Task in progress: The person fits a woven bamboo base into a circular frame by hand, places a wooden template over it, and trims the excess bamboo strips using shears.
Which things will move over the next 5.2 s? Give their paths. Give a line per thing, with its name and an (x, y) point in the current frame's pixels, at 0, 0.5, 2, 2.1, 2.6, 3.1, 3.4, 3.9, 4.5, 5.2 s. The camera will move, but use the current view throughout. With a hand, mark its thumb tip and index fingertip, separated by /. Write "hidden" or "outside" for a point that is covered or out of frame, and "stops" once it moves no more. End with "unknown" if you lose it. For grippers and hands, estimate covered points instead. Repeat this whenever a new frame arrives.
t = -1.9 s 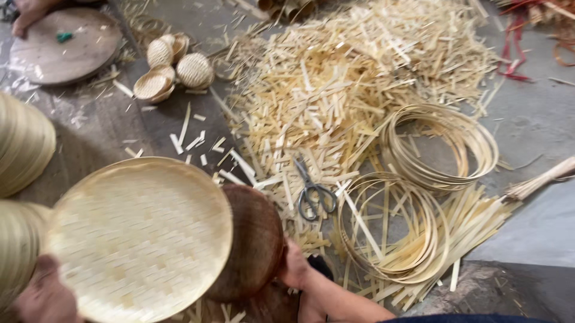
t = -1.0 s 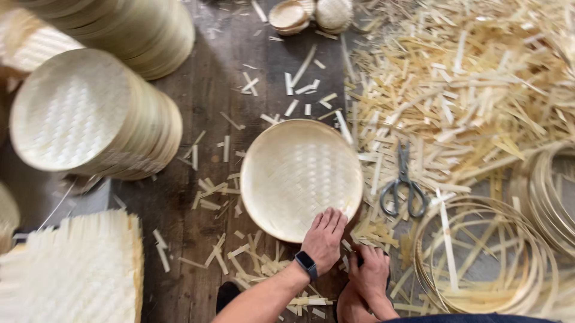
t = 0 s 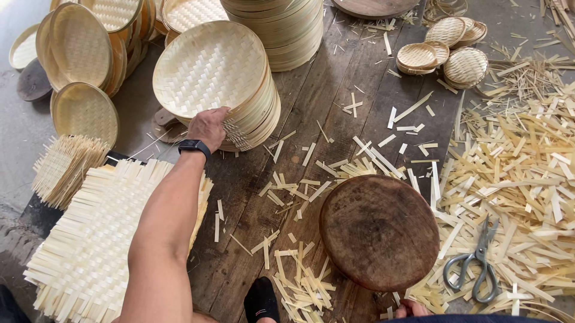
square woven bamboo mat: (112, 238) (112, 238) (397, 203) (364, 232) (377, 226) (375, 220) (374, 224) (373, 218) (376, 214) (381, 213)
long loose bamboo strips: hidden hidden hidden hidden hidden hidden (466, 206) (507, 231) outside outside
left hand: (214, 120)/(228, 108) (215, 160)/(205, 135) (338, 267)/(332, 272) (347, 286)/(338, 279) (319, 211)/(309, 200) (332, 211)/(311, 172) (370, 276)/(379, 225) (368, 273)/(378, 227) (373, 271)/(382, 225) (375, 275)/(385, 228)
right hand: (400, 297)/(403, 295) (404, 294)/(405, 290) (480, 289)/(452, 275) (434, 272)/(437, 276) (439, 288)/(439, 286) (467, 275)/(484, 279) (462, 213)/(472, 213) (554, 206)/(548, 208) (440, 319)/outside outside

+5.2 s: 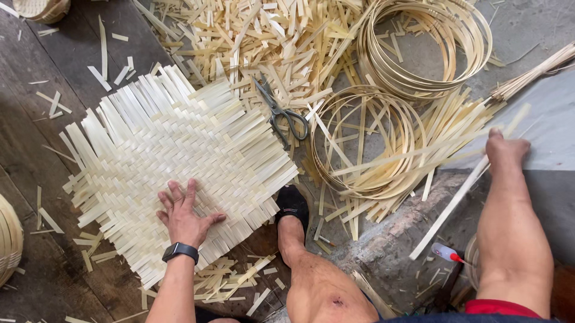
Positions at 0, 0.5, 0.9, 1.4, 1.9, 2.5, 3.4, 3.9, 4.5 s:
square woven bamboo mat: (180, 170) (182, 171) (181, 172) (173, 179) (168, 175) (178, 173) (180, 172) (180, 180) (184, 173)
bunch of thin bamboo hoops: (368, 142) (368, 142) (368, 142) (368, 142) (368, 142) (368, 142) (369, 130) (517, 63) (339, 53)
long loose bamboo strips: (472, 166) (436, 183) stops
left hand: (225, 217)/(192, 179) (212, 211)/(166, 188) (169, 218)/(123, 223) (166, 223)/(120, 226) (210, 241)/(191, 206) (212, 241)/(199, 209) (223, 237)/(207, 205) (223, 234)/(207, 202) (219, 237)/(205, 200)
right hand: (493, 129)/(514, 140) (233, 180)/(235, 163) (210, 187)/(223, 152) (209, 190)/(222, 157) (211, 188)/(219, 154) (200, 180)/(213, 145) (387, 192)/(385, 184) (460, 179)/(457, 172) (332, 116)/(335, 110)

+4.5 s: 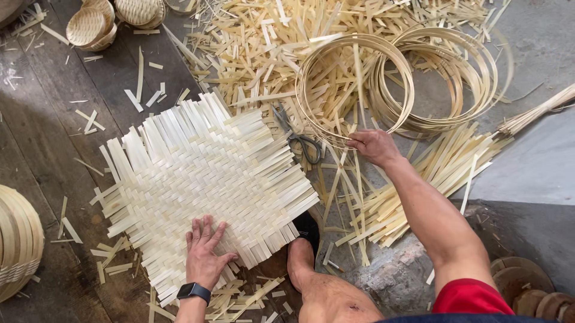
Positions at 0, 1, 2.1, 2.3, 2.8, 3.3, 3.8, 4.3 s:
single bamboo hoop: hidden (140, 143) (114, 195) (122, 197) (118, 210) (129, 204) (182, 175) (197, 214)
bunch of thin bamboo hoops: (355, 90) (375, 97) stops
handful of flat bamboo strips: (355, 197) (355, 197) (412, 185) (512, 170) (444, 189) hidden hidden hidden
left hand: (236, 258)/(225, 220) (144, 223)/(153, 220) (104, 280)/(112, 277) (108, 276)/(114, 273) (101, 289)/(108, 288) (116, 284)/(123, 284) (130, 279)/(146, 267) (86, 281)/(110, 290)
right hand: (348, 144)/(349, 138) (360, 161)/(382, 152) (448, 151)/(444, 149) (516, 162)/(507, 160) (366, 183)/(370, 167) (374, 194)/(374, 200) (289, 122)/(272, 144) (258, 131)/(265, 149)

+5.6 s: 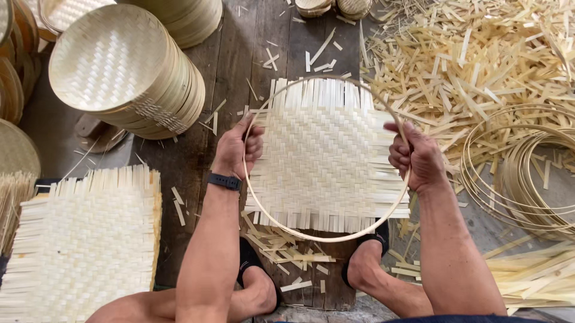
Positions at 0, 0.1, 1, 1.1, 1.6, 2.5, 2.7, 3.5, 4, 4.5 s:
square woven bamboo mat: (325, 160) (325, 160) (325, 160) (325, 160) (325, 160) (325, 160) (318, 149) (324, 154) (319, 161) (319, 152)
single bamboo hoop: (327, 159) (327, 158) (313, 150) (313, 151) (312, 148) (313, 164) (323, 160) (324, 160) (318, 165) (319, 155)
left hand: (245, 115)/(264, 131) (248, 116)/(256, 134) (261, 157)/(257, 144) (262, 155)/(257, 148) (259, 151)/(257, 146) (265, 161)/(258, 153) (321, 119)/(318, 107) (317, 110)/(313, 118) (292, 105)/(289, 110) (229, 152)/(224, 165)
right hand: (409, 121)/(390, 129) (406, 122)/(390, 133) (364, 153)/(369, 142) (364, 154)/(369, 145) (364, 151)/(368, 148) (364, 165)/(370, 158) (294, 218)/(297, 185) (331, 111)/(330, 114) (358, 126)/(361, 141) (422, 143)/(434, 149)

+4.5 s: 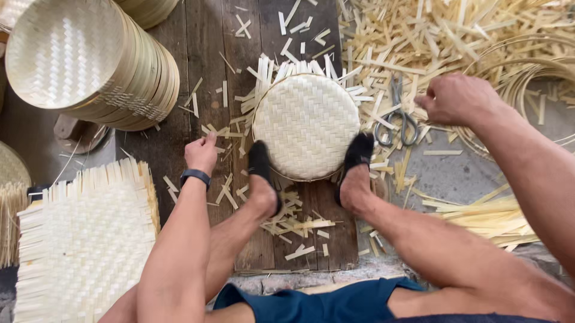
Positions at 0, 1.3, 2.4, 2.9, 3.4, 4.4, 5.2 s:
square woven bamboo mat: (305, 124) (300, 146) (299, 147) (299, 145) (301, 143) (303, 145) (296, 135)
metal shears: (396, 112) (396, 112) (386, 173) (367, 150) (360, 125) (363, 117) (357, 121)
left hand: (213, 137)/(211, 150) (258, 133)/(251, 137) (265, 154)/(251, 164) (305, 150)/(266, 137) (302, 149)/(267, 132) (298, 154)/(274, 120) (327, 156)/(311, 119)
right hand: (413, 100)/(428, 104) (383, 124)/(373, 128) (377, 181)/(395, 177) (368, 158)/(385, 157) (369, 140)/(379, 129) (368, 134)/(385, 117) (362, 138)/(377, 129)

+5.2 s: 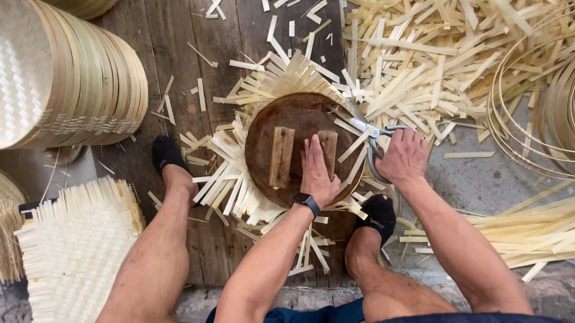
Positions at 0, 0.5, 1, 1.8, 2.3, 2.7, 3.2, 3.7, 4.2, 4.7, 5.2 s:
round dark wooden template: (305, 151) (307, 155) (308, 154) (310, 157) (307, 158) (308, 162) (307, 166) (304, 166) (301, 169) stops
square woven bamboo mat: (296, 153) (296, 152) (297, 148) (297, 149) (299, 144) (299, 147) (300, 149) (305, 150) (304, 158) (305, 162) (305, 167)
single bamboo hoop: hidden hidden hidden (311, 159) (308, 161) (308, 165) (307, 168) (304, 168) (301, 171) stops
metal shears: (370, 134) (372, 131) (370, 124) (366, 122) (361, 120) (359, 124) (362, 127) (369, 129) (379, 139) (377, 142) (375, 147)
left hand: (333, 175)/(313, 135) (330, 183)/(317, 140) (321, 187)/(324, 145) (306, 190)/(328, 165) (323, 127)/(269, 155) (334, 146)/(274, 147) (339, 165)/(282, 140) (333, 185)/(297, 134) (321, 195)/(314, 144) (316, 197)/(324, 159) (310, 206)/(329, 174)
right hand: (378, 150)/(397, 139) (381, 148)/(397, 135) (387, 133)/(394, 127) (379, 131)/(395, 135) (375, 135)/(387, 119) (369, 133)/(388, 121) (379, 133)/(386, 125) (382, 134)/(397, 131) (389, 141)/(397, 134) (381, 152)/(398, 140) (376, 146)/(391, 131)

